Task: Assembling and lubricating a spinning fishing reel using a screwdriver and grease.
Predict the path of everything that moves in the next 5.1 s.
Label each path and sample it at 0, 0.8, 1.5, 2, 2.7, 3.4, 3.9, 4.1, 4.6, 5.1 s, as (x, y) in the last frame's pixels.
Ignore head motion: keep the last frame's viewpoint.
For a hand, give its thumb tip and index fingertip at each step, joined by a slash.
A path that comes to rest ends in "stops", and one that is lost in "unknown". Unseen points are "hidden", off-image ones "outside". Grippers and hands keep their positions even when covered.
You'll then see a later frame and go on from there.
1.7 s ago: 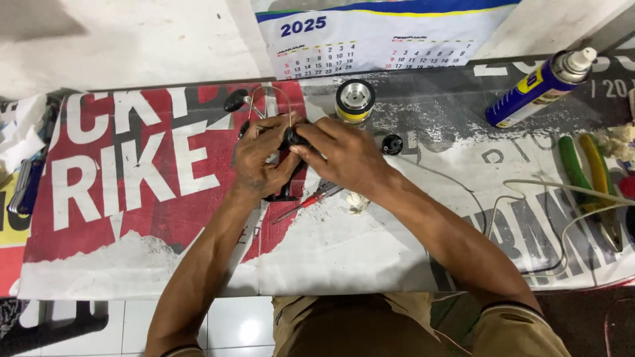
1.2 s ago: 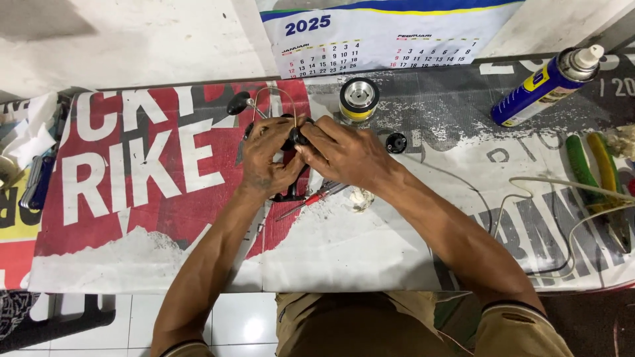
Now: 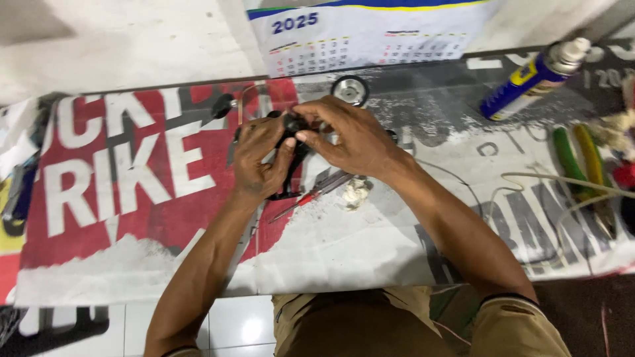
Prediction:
small white and blue grease tube: hidden hidden hidden hidden (366, 158) (275, 148) (250, 147) (259, 156) (268, 168) (264, 166)
left hand: (292, 138)/(290, 120) (287, 143)/(275, 121) (284, 143)/(273, 118) (283, 142)/(272, 122) (288, 178)/(286, 160) (276, 164)/(269, 126) (260, 156)/(245, 135) (260, 173)/(264, 138) (245, 160)/(270, 170) (245, 152)/(259, 177)
right hand: (303, 135)/(296, 110) (494, 100)/(581, 72) (622, 154)/outside (608, 143)/outside (389, 179)/(381, 148) (371, 200)/(360, 192) (555, 122)/(596, 92) (413, 168)/(415, 136) (272, 182)/(269, 151) (263, 180)/(266, 152)

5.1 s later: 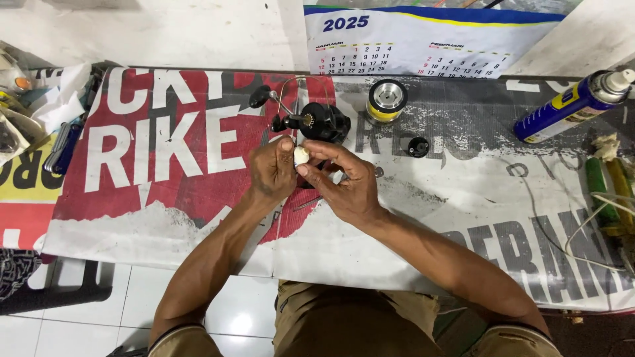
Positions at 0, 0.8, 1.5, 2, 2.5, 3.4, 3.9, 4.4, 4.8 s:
small white and blue grease tube: (300, 157) (298, 158) (297, 154) (296, 155) (295, 155) (300, 124) (304, 115) (295, 118) (287, 123)
left hand: (284, 141)/(291, 167) (283, 140)/(285, 170) (286, 138)/(295, 156) (283, 135)/(289, 159) (280, 134)/(287, 159) (327, 122)/(326, 87) (329, 115)/(338, 99) (326, 122)/(323, 99) (317, 128)/(311, 101)
right hand: (299, 169)/(306, 143) (296, 170)/(304, 144) (300, 161)/(305, 138) (296, 167)/(303, 142) (297, 168)/(301, 142) (333, 128)/(353, 91) (345, 120)/(373, 79) (326, 138)/(352, 82) (314, 147)/(327, 92)

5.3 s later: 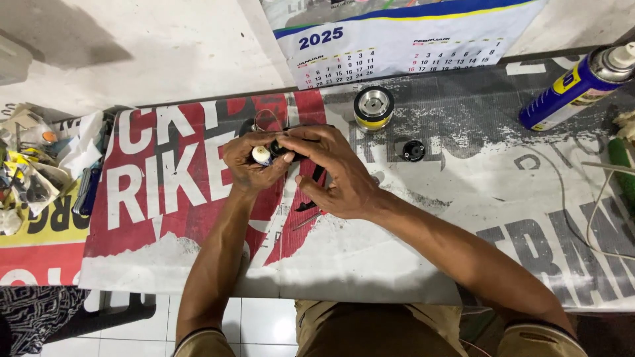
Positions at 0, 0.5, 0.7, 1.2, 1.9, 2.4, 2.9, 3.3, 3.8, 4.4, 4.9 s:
black spinning fishing reel: (284, 149) (282, 149) (282, 147) (281, 149) (284, 146) (285, 145) (287, 147) (286, 147) (297, 145) stops
right hand: (297, 171)/(281, 135) (304, 169)/(277, 149) (306, 165)/(282, 140) (307, 167)/(284, 147) (311, 162)/(287, 142) (315, 165)/(290, 141) (318, 166)/(291, 141) (319, 166)/(291, 142) (333, 156)/(308, 139) (324, 162)/(303, 145) (330, 165)/(304, 151)

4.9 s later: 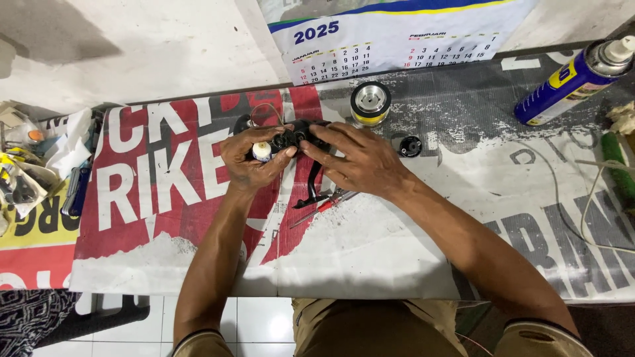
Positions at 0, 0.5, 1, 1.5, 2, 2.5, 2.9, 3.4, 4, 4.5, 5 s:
black spinning fishing reel: (294, 139) (309, 136) (317, 142) (287, 136) (306, 132) (304, 134) (306, 140) (305, 140) (291, 132) stops
small white and blue grease tube: (262, 152) (280, 152) (287, 156) (287, 159) (275, 147) (266, 145) (273, 138) (273, 138) (249, 173) (269, 184) (263, 190)
left hand: (293, 147)/(278, 132) (307, 140)/(295, 127) (308, 149)/(294, 127) (305, 145)/(301, 132) (295, 141)/(293, 119) (299, 135)/(295, 120) (300, 123)/(302, 120) (311, 132)/(304, 121) (276, 171)/(274, 157) (285, 183)/(285, 167) (268, 166)/(256, 146)
right hand: (327, 161)/(301, 147) (331, 150)/(318, 140) (312, 146)/(290, 142) (308, 145)/(299, 143) (325, 130)/(325, 120) (322, 134)/(313, 120) (320, 135)/(313, 124) (310, 137)/(303, 122) (315, 141)/(311, 123) (310, 147)/(308, 129) (319, 131)/(312, 113)

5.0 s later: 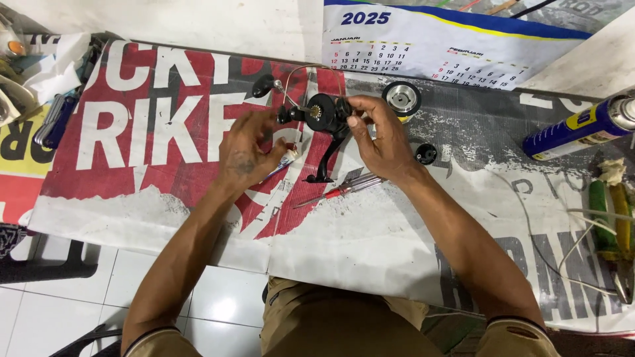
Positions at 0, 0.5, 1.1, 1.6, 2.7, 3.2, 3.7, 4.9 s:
black spinning fishing reel: (321, 113) (322, 113) (324, 119) (328, 112) (326, 113) (326, 117) (292, 105) (252, 98)
left hand: (285, 143)/(278, 120) (288, 131)/(288, 97) (286, 131)/(293, 109) (271, 123)/(276, 100) (252, 101)/(252, 88) (241, 71)/(251, 61) (257, 124)/(305, 97) (268, 97)/(261, 89)
right hand: (353, 118)/(350, 100) (344, 126)/(349, 102) (353, 119)/(351, 100) (352, 124)/(354, 93) (346, 124)/(348, 102) (346, 119)/(343, 99) (319, 86)/(300, 68) (270, 116)/(271, 78)

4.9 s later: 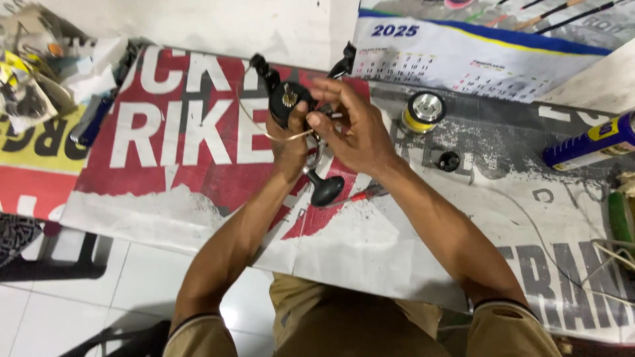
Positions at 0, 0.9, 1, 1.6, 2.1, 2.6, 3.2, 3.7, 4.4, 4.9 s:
black spinning fishing reel: (292, 105) (283, 105) (282, 103) (282, 102) (283, 102) (276, 104) (271, 106) (270, 107) (279, 105) (268, 109)
left hand: (305, 104)/(296, 97) (303, 104)/(281, 85) (298, 103)/(279, 85) (309, 102)/(287, 90) (301, 103)/(284, 90) (291, 101)/(273, 84) (287, 105)/(268, 84) (293, 107)/(274, 96) (299, 99)/(275, 85) (284, 111)/(273, 101)
right hand: (312, 121)/(314, 86) (317, 112)/(311, 93) (311, 120)/(313, 95) (308, 135)/(309, 105) (308, 128)/(312, 101) (311, 126)/(317, 97) (306, 118)/(304, 105) (309, 122)/(312, 102) (311, 130)/(307, 112) (305, 126)/(307, 117)

